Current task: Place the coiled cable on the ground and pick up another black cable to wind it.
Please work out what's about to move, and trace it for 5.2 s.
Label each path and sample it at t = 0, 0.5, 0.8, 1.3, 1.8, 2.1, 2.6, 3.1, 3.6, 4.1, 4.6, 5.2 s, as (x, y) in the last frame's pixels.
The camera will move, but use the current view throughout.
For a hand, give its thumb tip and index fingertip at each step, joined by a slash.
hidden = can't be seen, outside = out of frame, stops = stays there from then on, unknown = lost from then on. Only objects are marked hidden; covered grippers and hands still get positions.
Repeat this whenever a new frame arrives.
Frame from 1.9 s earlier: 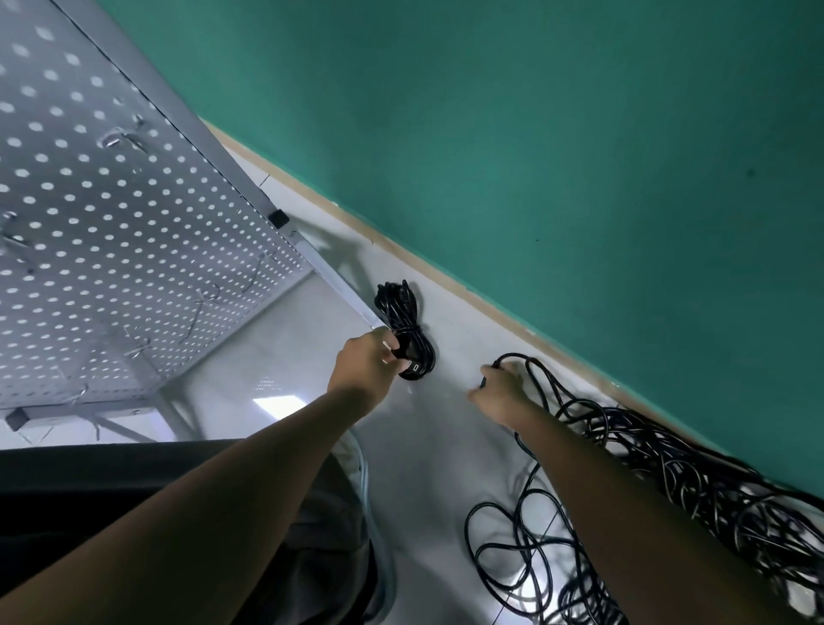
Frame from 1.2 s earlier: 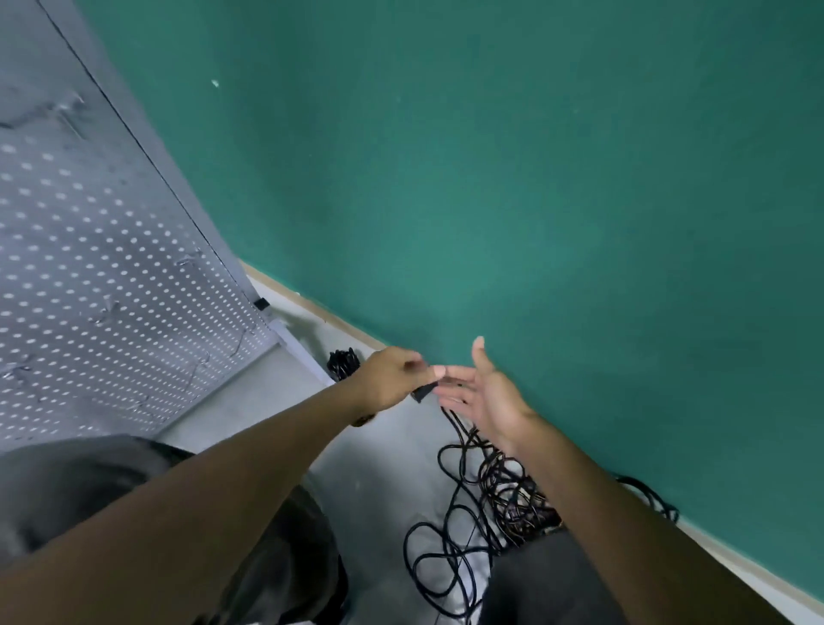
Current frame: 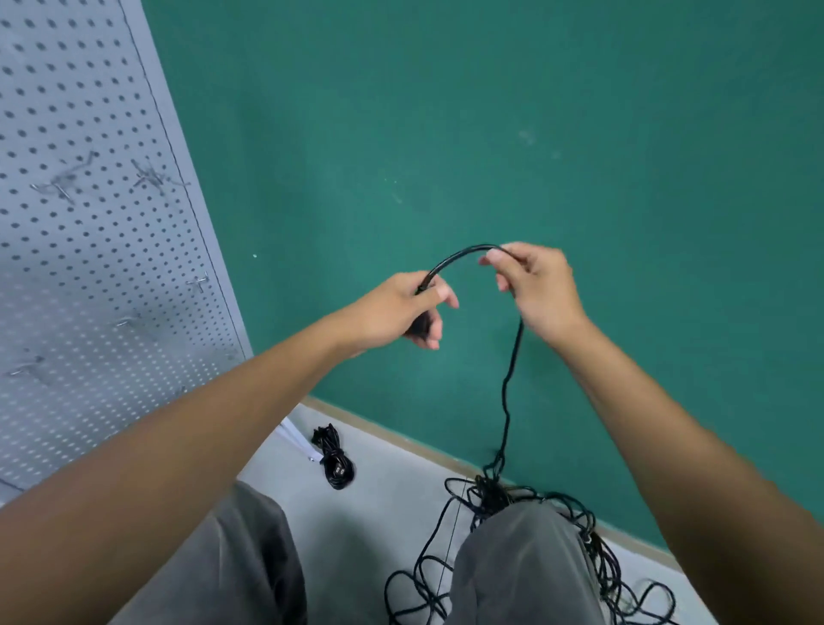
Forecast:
long black power cable: (496, 250) (487, 244) (543, 174) hidden hidden (437, 234) (395, 277) (390, 333) (350, 352) (243, 580) outside outside
left hand: (446, 287)/(448, 306) (427, 179)/(430, 211) (428, 260)/(455, 299) outside outside/(132, 74) (163, 418)/(178, 487) (284, 325)/(298, 364) (340, 319)/(426, 357) (342, 339)/(333, 432) (213, 584)/outside outside outside
right hand: (488, 253)/(482, 274) (488, 335)/(484, 338) (544, 241)/(533, 236) unknown

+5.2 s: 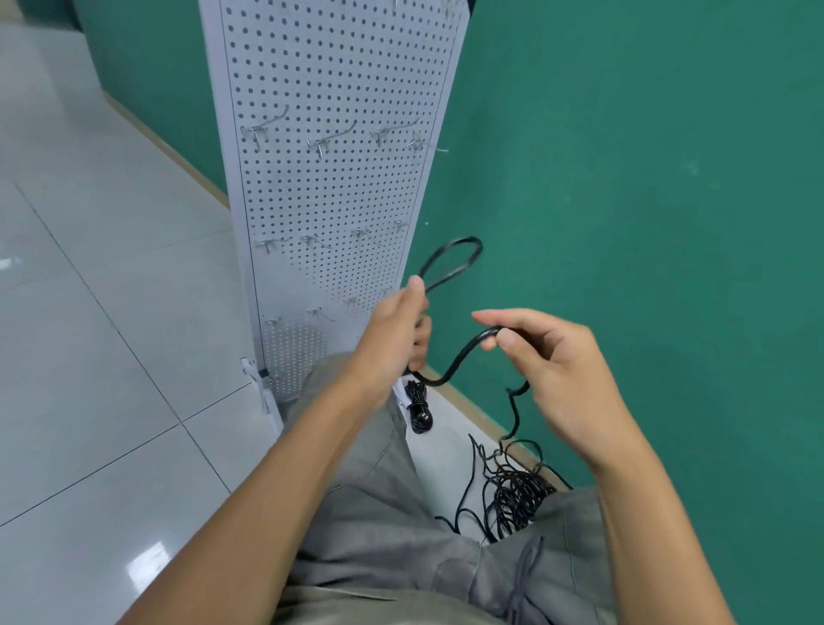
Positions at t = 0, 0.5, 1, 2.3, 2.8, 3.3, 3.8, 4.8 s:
long black power cable: (424, 303) (482, 324) (459, 294) (516, 337) (498, 340) (503, 349) (517, 357) (414, 300)
left hand: (418, 275)/(415, 315) (494, 330)/(489, 350) (457, 293)/(475, 307) (535, 339)/(534, 371) (528, 344)/(512, 369) (534, 350)/(523, 377) (530, 354)/(535, 379) (416, 289)/(425, 312)
right hand: (497, 334)/(473, 319) (511, 300)/(560, 283) (497, 358)/(493, 356) (563, 276)/(530, 267) (529, 299)/(538, 268) (541, 285)/(508, 298) (563, 254)/(542, 286) (456, 416)/(460, 445)

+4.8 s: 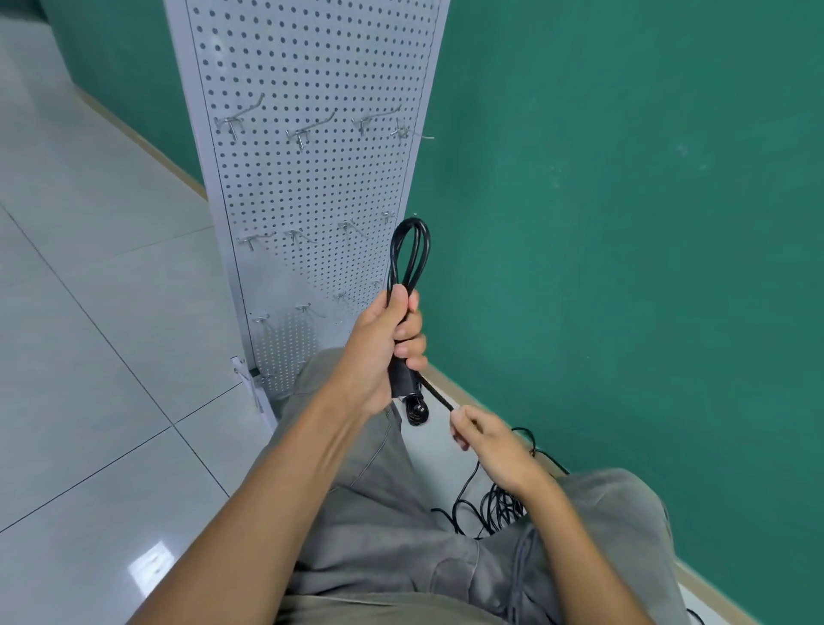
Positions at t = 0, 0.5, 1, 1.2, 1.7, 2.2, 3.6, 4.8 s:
long black power cable: (403, 294) (425, 306) (454, 307) (426, 293) (438, 314) (468, 332) (472, 365) (465, 376)
left hand: (405, 283)/(414, 306) (428, 298)/(433, 321) (456, 284)/(463, 318) (425, 268)/(434, 303) (440, 258)/(447, 321) (485, 310)/(475, 346) (474, 330)/(469, 379) (459, 333)/(475, 383)
right hand: (450, 411)/(455, 440) (475, 313)/(471, 326) (496, 328)/(476, 356) (470, 382)/(462, 400) (545, 299)/(528, 316) (578, 286)/(568, 293) (522, 309)/(513, 312) (492, 338)/(491, 315)

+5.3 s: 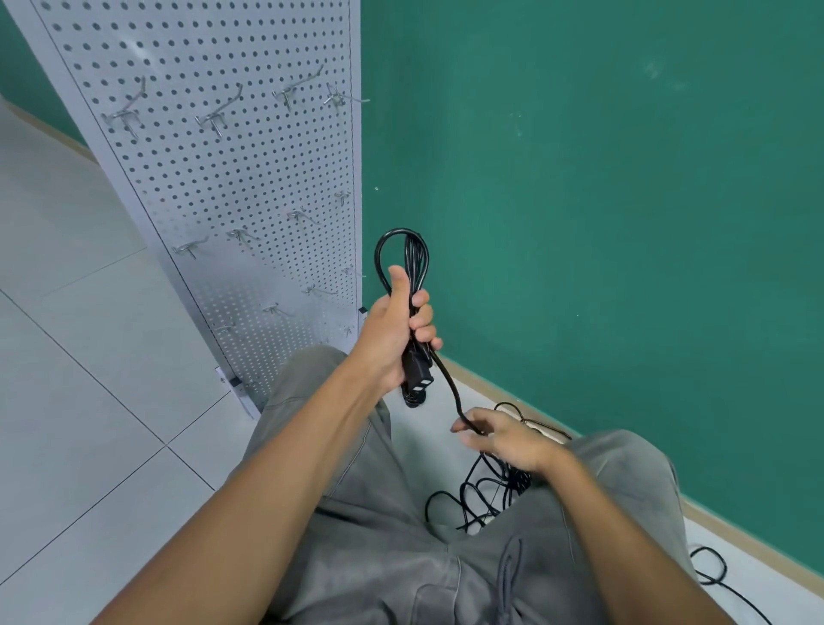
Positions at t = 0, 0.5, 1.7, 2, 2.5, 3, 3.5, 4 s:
long black power cable: (411, 303) (452, 208) outside (417, 149) (292, 226) (315, 298) (385, 316) (402, 348)
left hand: (397, 262)/(417, 304) (460, 153)/(461, 208) outside (346, 83)/(429, 139) (263, 176)/(295, 220) (331, 257)/(324, 288) (424, 297)/(407, 319) (441, 333)/(400, 342)
right hand: (460, 432)/(453, 435) (591, 270)/(590, 269) (604, 6)/(545, 49) (493, 200)/(448, 230) (414, 368)/(424, 397) (426, 317)/(399, 299) (454, 283)/(461, 276) (486, 279)/(484, 292)

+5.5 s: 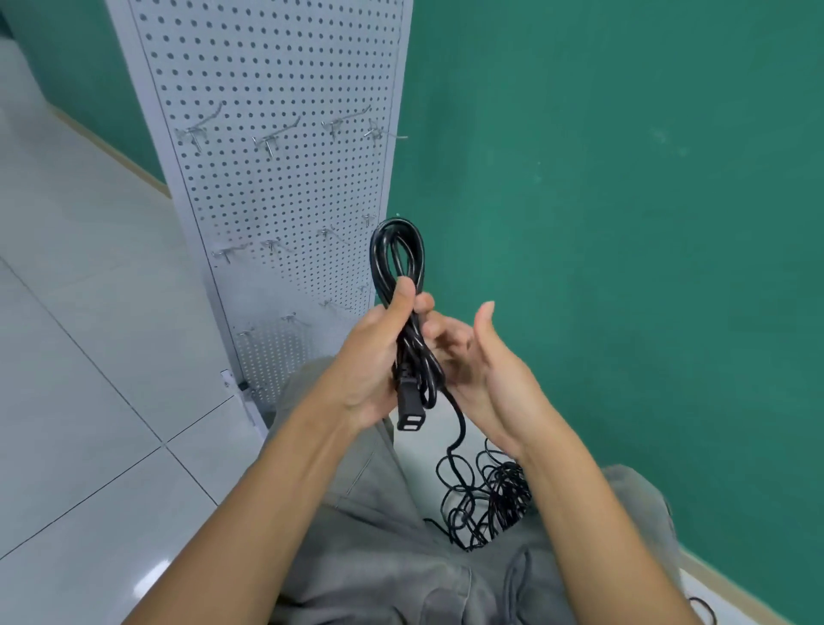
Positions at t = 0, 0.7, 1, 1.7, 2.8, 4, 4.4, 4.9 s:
long black power cable: (407, 322) (304, 293) (417, 337) (417, 343) (468, 357) (348, 293) (383, 330) (450, 352)
left hand: (414, 279)/(429, 314) (321, 260)/(314, 297) (429, 291)/(436, 340) (436, 341)/(423, 355) (481, 348)/(494, 358) (347, 269)/(365, 287) (391, 310)/(394, 338) (483, 367)/(485, 348)
right hand: (480, 300)/(414, 327) (423, 388)/(394, 365) (451, 341)/(444, 328) (466, 381)/(464, 382) (516, 289)/(505, 293) (435, 403)/(418, 420) (463, 379)/(438, 366) (482, 348)/(528, 339)

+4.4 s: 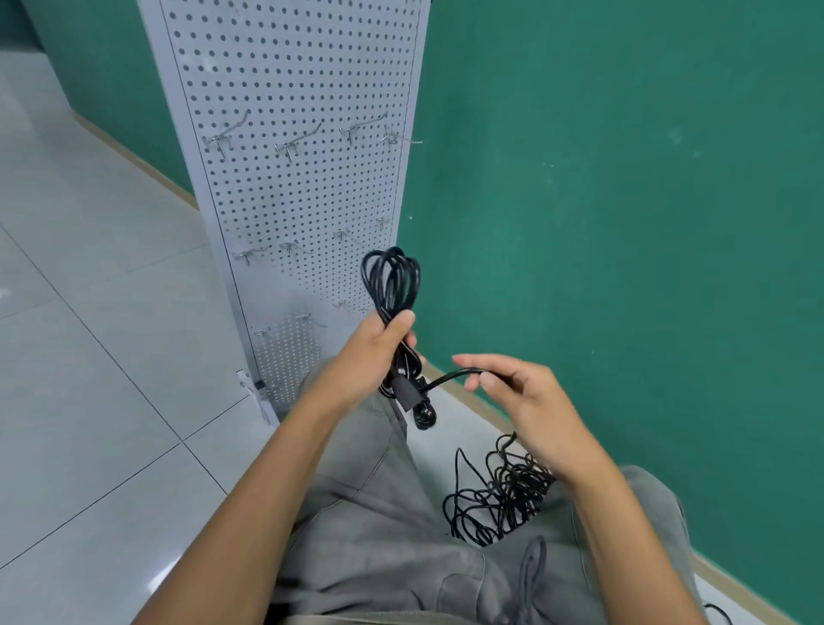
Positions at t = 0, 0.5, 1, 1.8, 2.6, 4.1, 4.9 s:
long black power cable: (399, 329) (465, 349) (422, 325) (468, 350) (384, 297) (434, 323) (462, 349)
left hand: (407, 309)/(410, 336) (497, 363)/(499, 345) (455, 331)/(438, 336) (491, 353)/(510, 360) (404, 273)/(411, 292) (468, 337)/(462, 345) (498, 360)/(504, 338)
right hand: (477, 377)/(453, 363) (496, 346)/(541, 337) (489, 378)/(485, 378) (513, 281)/(506, 290) (461, 349)/(407, 388) (477, 337)/(486, 341) (528, 279)/(510, 281)

